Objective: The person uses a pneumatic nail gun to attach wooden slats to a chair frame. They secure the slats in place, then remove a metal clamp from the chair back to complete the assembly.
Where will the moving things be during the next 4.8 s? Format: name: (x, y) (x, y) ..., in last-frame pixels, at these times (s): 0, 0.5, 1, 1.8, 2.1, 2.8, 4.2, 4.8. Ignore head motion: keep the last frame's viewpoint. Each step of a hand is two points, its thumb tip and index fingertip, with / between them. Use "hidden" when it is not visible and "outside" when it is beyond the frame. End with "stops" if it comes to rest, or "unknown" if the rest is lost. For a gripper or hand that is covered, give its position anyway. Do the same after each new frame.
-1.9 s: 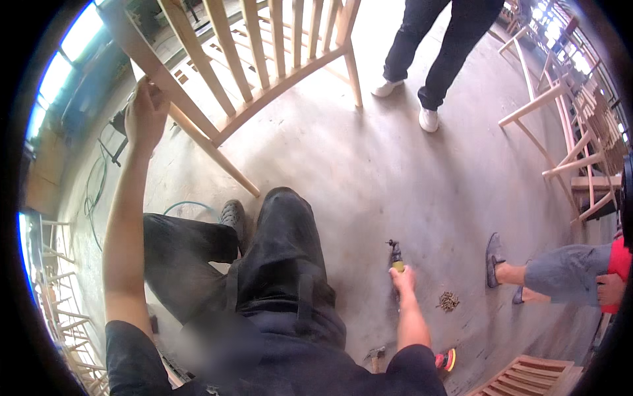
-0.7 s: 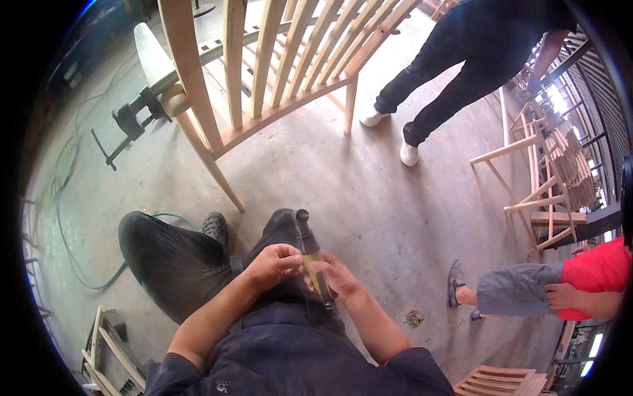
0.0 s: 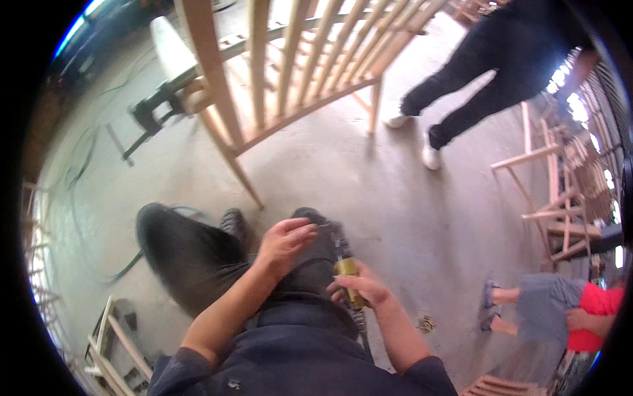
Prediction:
yellow and black pneumatic angle driver: (345, 261) (324, 214) (307, 182) (298, 169) (292, 157) (270, 138) (268, 128) (273, 132)
small metal screw: (320, 227) (288, 179) (274, 147) (259, 135) (254, 122) (224, 102) (223, 101) (208, 107)
left hand: (305, 226)/(307, 222) (279, 181)/(278, 171) (272, 144)/(268, 133) (265, 130)/(260, 121) (257, 117)/(261, 111) (228, 93)/(249, 95) (221, 85)/(252, 61) (213, 84)/(236, 63)
right hand: (339, 279)/(337, 269) (313, 240)/(322, 221) (294, 208)/(300, 195) (286, 188)/(293, 177) (280, 177)/(287, 166) (262, 161)/(272, 141) (262, 149)/(272, 135) (266, 155)/(273, 138)

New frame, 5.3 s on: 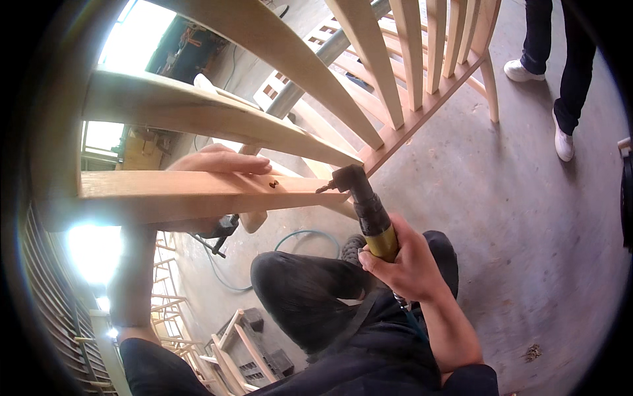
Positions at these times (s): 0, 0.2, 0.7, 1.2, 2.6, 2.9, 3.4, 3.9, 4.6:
yellow and black pneumatic angle driver: (374, 220) (376, 221) (377, 219) (382, 219) (346, 218) (335, 220) (339, 216) (341, 217) (350, 212)
left hand: (239, 233)/(263, 160) (250, 249)/(277, 176) (264, 241)/(277, 181) (220, 234)/(240, 167) (217, 190)/(245, 161) (264, 235)/(249, 173) (271, 252)/(262, 162) (259, 245)/(283, 171) (274, 217)/(281, 181)
right hand: (365, 255)/(374, 232) (368, 255)/(376, 231) (368, 253)/(378, 228) (374, 252)/(383, 225) (340, 254)/(354, 222) (328, 256)/(342, 224) (336, 253)/(347, 218) (330, 261)/(334, 221) (338, 246)/(342, 218)

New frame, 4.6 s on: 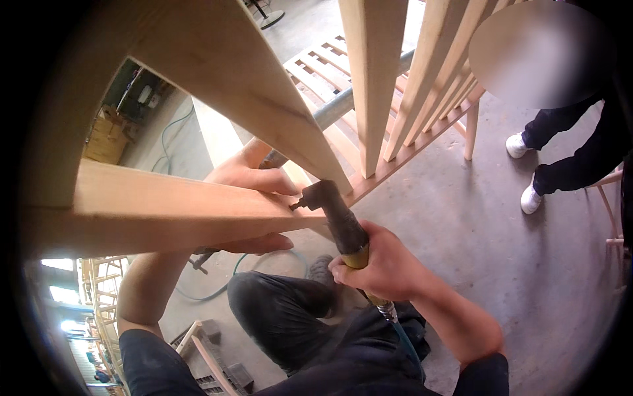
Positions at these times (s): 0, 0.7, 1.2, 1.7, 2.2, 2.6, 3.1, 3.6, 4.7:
yellow and black pneumatic angle driver: (350, 239) (341, 237) (360, 242) (449, 276) hidden hidden hidden (427, 314) hidden
left hand: (288, 241)/(298, 204) (285, 221)/(284, 207) (277, 224)/(288, 200) (277, 231)/(282, 209) (296, 221)/(285, 164) (195, 171)/(169, 133) unknown
right hand: (338, 270)/(340, 243) (324, 271)/(325, 249) (339, 270)/(345, 247) (441, 292)/(448, 287) (432, 315)/(443, 309) (432, 316)/(447, 311) (435, 318)/(444, 315) (429, 303)/(444, 298) (377, 260)/(388, 262)

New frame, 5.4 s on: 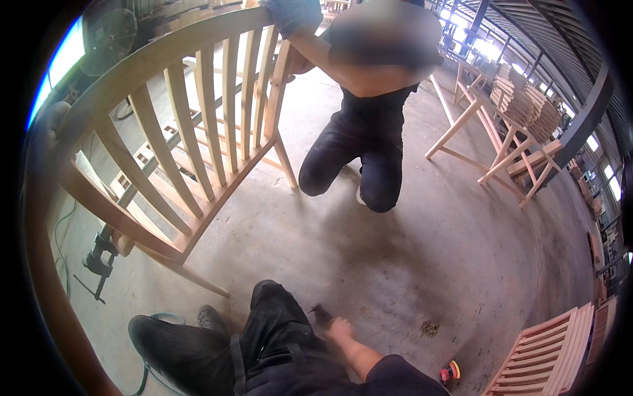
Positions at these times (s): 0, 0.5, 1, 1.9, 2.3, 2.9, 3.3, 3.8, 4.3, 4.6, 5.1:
yellow and black pneumatic angle driver: (324, 320) (330, 330) (341, 291) (274, 309) (277, 283) (275, 271) (273, 277) (280, 261) (222, 242) (247, 254) (235, 244)
left hand: (88, 122)/(76, 126) (88, 121)/(76, 126) (109, 183)/(114, 187) (122, 194)/(122, 200) (114, 196)/(116, 200) (97, 202)/(107, 213) (92, 217)/(99, 217) (102, 187)/(108, 191) (101, 194)/(108, 198) (123, 213)/(118, 214) (136, 233)/(122, 222)
right hand: (323, 332)/(338, 323) (329, 336)/(336, 336) (340, 308)/(335, 300) (266, 326)/(272, 317) (284, 303)/(284, 293) (287, 287)/(282, 283) (286, 285)/(279, 279) (285, 281)/(281, 275) (227, 267)/(221, 253) (248, 276)/(243, 265) (240, 268)/(237, 257)

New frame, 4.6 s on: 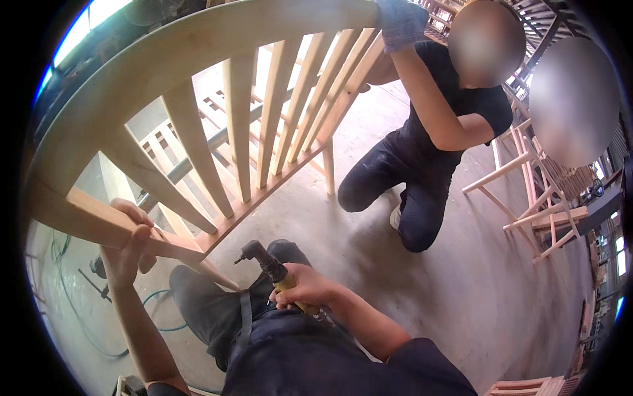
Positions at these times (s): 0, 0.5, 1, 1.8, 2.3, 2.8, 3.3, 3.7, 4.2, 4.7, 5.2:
yellow and black pneumatic angle driver: (280, 276) (270, 267) (223, 264) (222, 259) (268, 269) (354, 311) (301, 251) (259, 271) (252, 279) (236, 269) (212, 265)
left hand: (145, 229)/(137, 220) (157, 238)/(140, 223) (175, 260)/(131, 228) (162, 249)/(115, 219) (125, 288)/(93, 274) (110, 224)/(105, 207) (102, 201)/(105, 210) (125, 212)/(128, 213) (130, 218)/(129, 218) (135, 238)/(136, 221) (130, 251)/(133, 223)
right hand: (278, 302)/(273, 285) (273, 295)/(269, 280) (215, 290)/(215, 271) (215, 287)/(213, 265) (269, 290)/(265, 271) (346, 315)/(347, 314) (298, 266)/(297, 261) (260, 295)/(253, 274) (254, 297)/(249, 279) (240, 295)/(231, 265) (208, 287)/(202, 269)

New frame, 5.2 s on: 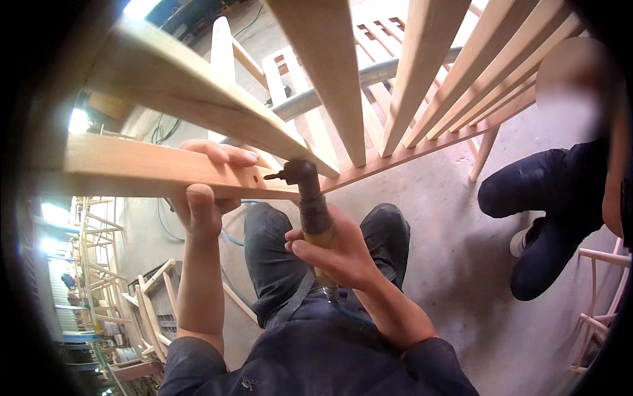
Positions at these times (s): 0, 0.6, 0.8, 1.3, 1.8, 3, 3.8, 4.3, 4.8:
left hand: (195, 202)/(222, 152) (206, 194)/(229, 148) (206, 191)/(232, 148) (204, 199)/(261, 153) (205, 201)/(265, 141) (209, 195)/(263, 139) (208, 196)/(266, 147) stops

